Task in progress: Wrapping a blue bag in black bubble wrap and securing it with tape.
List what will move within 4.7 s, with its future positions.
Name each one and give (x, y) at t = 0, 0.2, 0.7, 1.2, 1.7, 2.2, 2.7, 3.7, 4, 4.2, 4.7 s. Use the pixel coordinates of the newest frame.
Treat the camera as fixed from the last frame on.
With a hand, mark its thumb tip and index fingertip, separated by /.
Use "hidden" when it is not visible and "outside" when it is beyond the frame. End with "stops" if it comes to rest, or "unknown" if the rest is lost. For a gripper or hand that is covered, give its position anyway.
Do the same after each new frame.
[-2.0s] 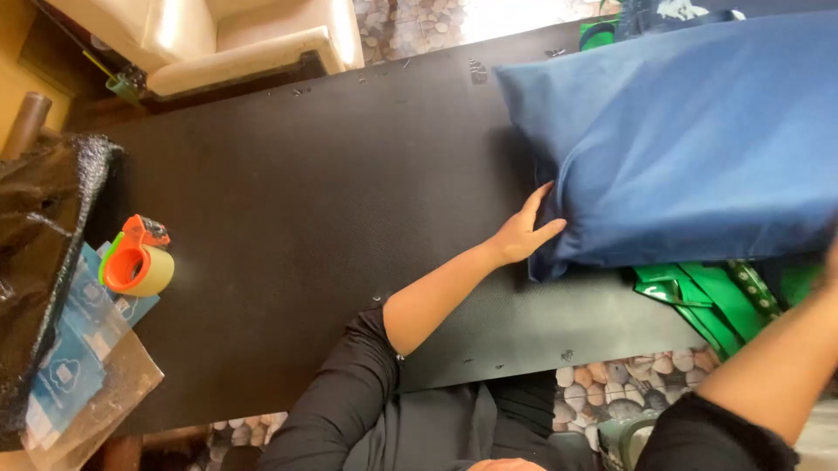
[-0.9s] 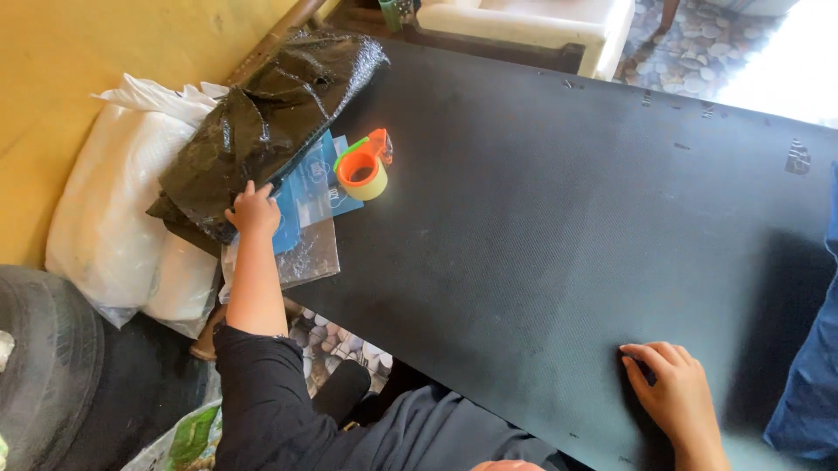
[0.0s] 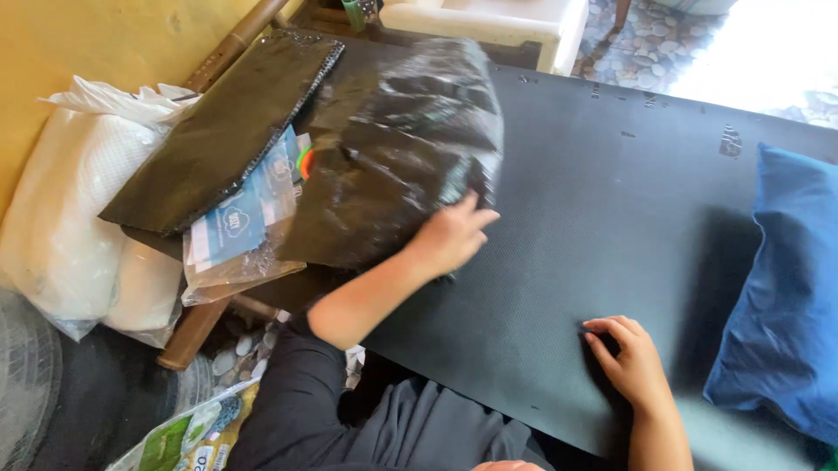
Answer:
black bubble wrap sheet: (399, 160) (477, 185) (479, 184) (508, 199) (580, 198) (581, 214) (570, 224) (448, 198) (440, 202) (439, 197) (446, 201)
left hand: (478, 235)/(492, 215) (505, 252)/(507, 221) (385, 215)/(363, 191) (549, 245)/(558, 237) (594, 361)/(624, 339) (486, 279)/(473, 229) (427, 207)/(428, 191) (158, 151)/(133, 141) (415, 302)/(430, 259) (418, 288)/(424, 279) (410, 260)/(407, 238)
right hand: (588, 337)/(584, 329) (590, 342)/(587, 333) (589, 344)/(585, 332) (589, 342)/(589, 328) (635, 327)/(654, 304) (658, 334)/(693, 314) (664, 335)/(709, 325) (639, 330)/(687, 318) (658, 328)/(667, 312) (674, 328)/(680, 312) (688, 352)/(724, 332)

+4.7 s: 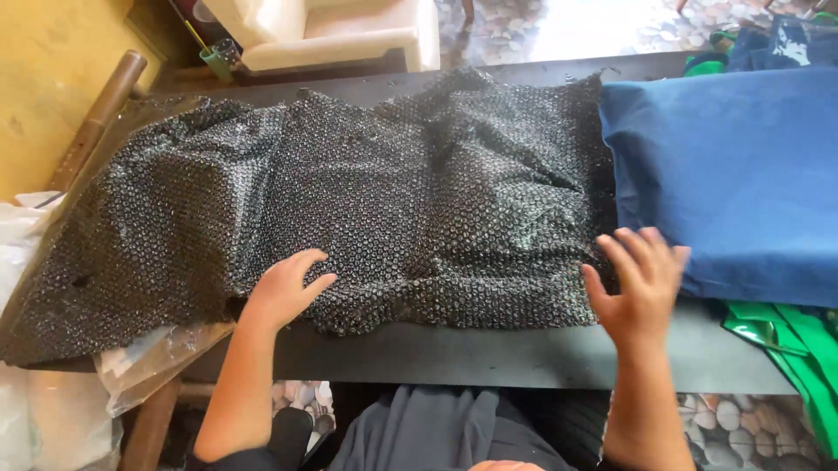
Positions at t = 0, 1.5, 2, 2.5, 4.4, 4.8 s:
blue fabric bag: (740, 186) (827, 209) (801, 203) (591, 141) (616, 192) (578, 170)
black bubble wrap sheet: (347, 209) (410, 215) stops
left hand: (333, 276)/(326, 257) (582, 265)/(579, 253) (673, 271)/(635, 222) (359, 193)/(348, 168) (417, 221)/(405, 215) (371, 208)/(356, 176)
right hand: (588, 264)/(605, 237) (691, 292)/(703, 241) unknown

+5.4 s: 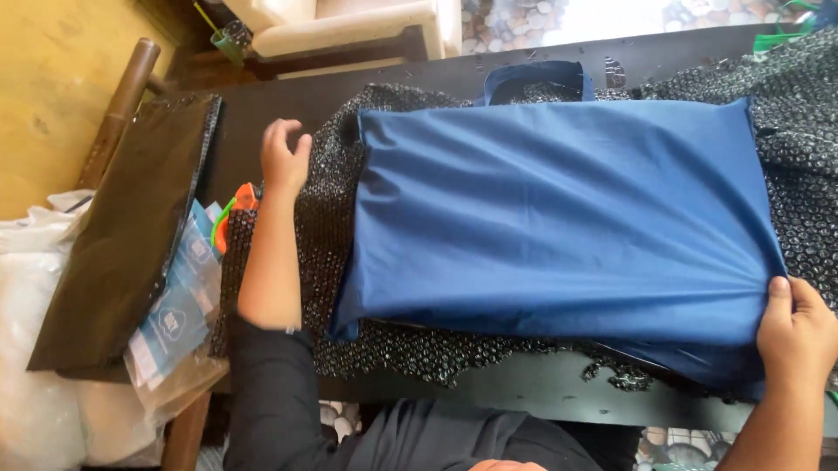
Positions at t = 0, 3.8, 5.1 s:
blue fabric bag: (557, 225) (545, 186) (542, 189)
black bubble wrap sheet: (327, 235) (279, 297) (283, 304)
left hand: (307, 138)/(300, 127) (246, 308)/(228, 303) (286, 199)/(287, 182)
right hand: (783, 281)/(774, 289) (748, 198)/(741, 205) (746, 205)/(735, 215)

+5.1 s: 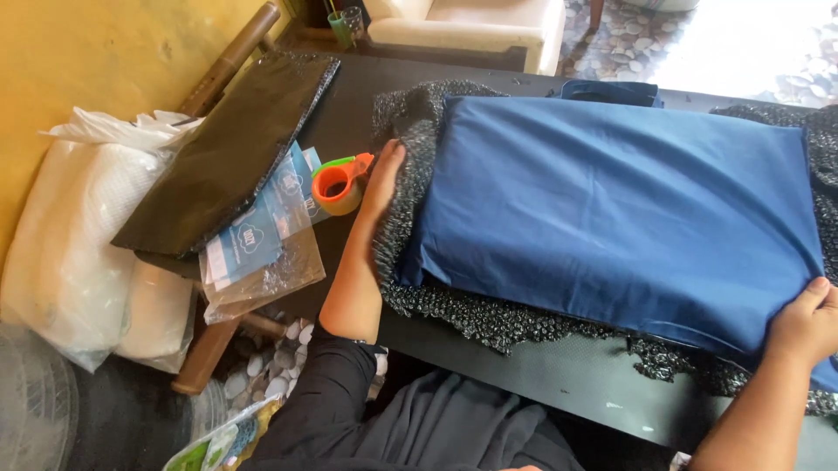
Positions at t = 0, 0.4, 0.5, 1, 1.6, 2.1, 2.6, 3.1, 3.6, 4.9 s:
blue fabric bag: (615, 216) (632, 219) (633, 220) (633, 220) (633, 220) (640, 214) (632, 211) (630, 214) (634, 224) (666, 199)
black bubble wrap sheet: (409, 222) (467, 214) (469, 214) (474, 226) (476, 244) (479, 229) (480, 230) (487, 244) (480, 256) (478, 192)
left hand: (405, 149)/(399, 139) (495, 277)/(509, 278) (504, 282)/(503, 289) (425, 269)/(423, 251) (456, 253)/(452, 213) (455, 246)/(451, 210) (463, 248)/(432, 196) (467, 266)/(447, 218) (466, 290)/(447, 238) (521, 89)/(507, 81)
right hand: (827, 276)/(810, 286) (801, 259)/(820, 249) (723, 243)/(735, 228) (508, 269)/(512, 256) (826, 371)/outside (820, 307)/(831, 313) (779, 321)/(784, 307) (758, 317)/(764, 326) (773, 306)/outside (483, 264)/(501, 247)

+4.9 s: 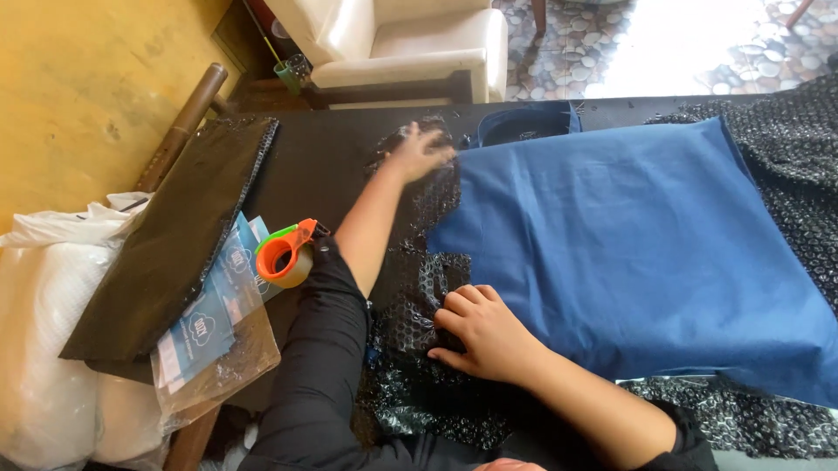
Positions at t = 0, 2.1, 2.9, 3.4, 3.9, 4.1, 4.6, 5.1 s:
blue fabric bag: (609, 255) (611, 278) (567, 264) (605, 270) stops
black bubble wrap sheet: (419, 262) (426, 320) (406, 302) outside outside outside outside outside
left hand: (449, 142)/(438, 131) (414, 362)/(387, 289) (403, 363)/(384, 286) (433, 344)/(400, 261) (469, 333)/(462, 281) (469, 348)/(465, 286) (443, 286)/(432, 241) (448, 290)/(444, 240)
right hand: (428, 353)/(446, 329) (783, 379)/(808, 328) (697, 350)/(728, 352) outside outside outside outside outside

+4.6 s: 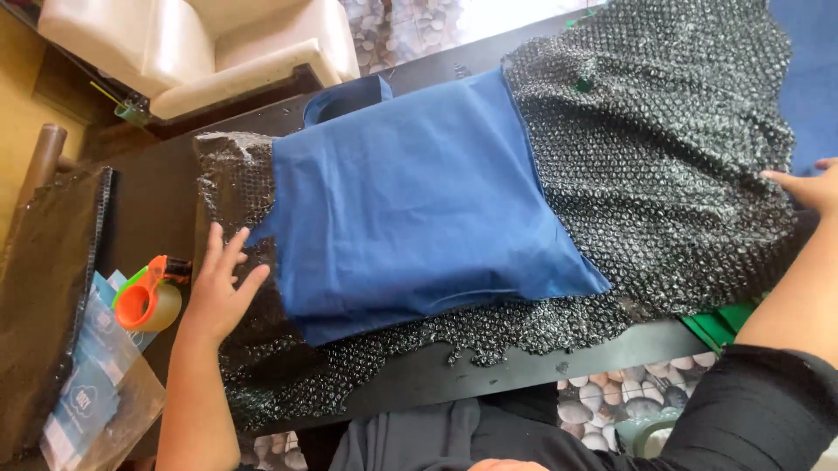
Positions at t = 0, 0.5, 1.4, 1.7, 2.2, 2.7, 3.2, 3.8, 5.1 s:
black bubble wrap sheet: (648, 183) (637, 180) (406, 227) (419, 235) (407, 242) (406, 239) (397, 243) (397, 236) (392, 230)
left hand: (263, 268)/(247, 231) (290, 271)/(277, 227) (277, 267)/(284, 232) (279, 268)/(292, 243) (251, 242)/(284, 230) (312, 196)/(305, 193) (268, 200)/(254, 196) (275, 220)/(269, 216) (275, 228)/(263, 214)
right hand: (764, 167)/(821, 164) (700, 140)/(717, 144) (258, 356)/(238, 345) (257, 408)/(235, 371) (346, 353)/(315, 339) (322, 373)/(311, 367) (292, 373)/(283, 371) (327, 373)/(317, 370) (322, 365)/(319, 361)

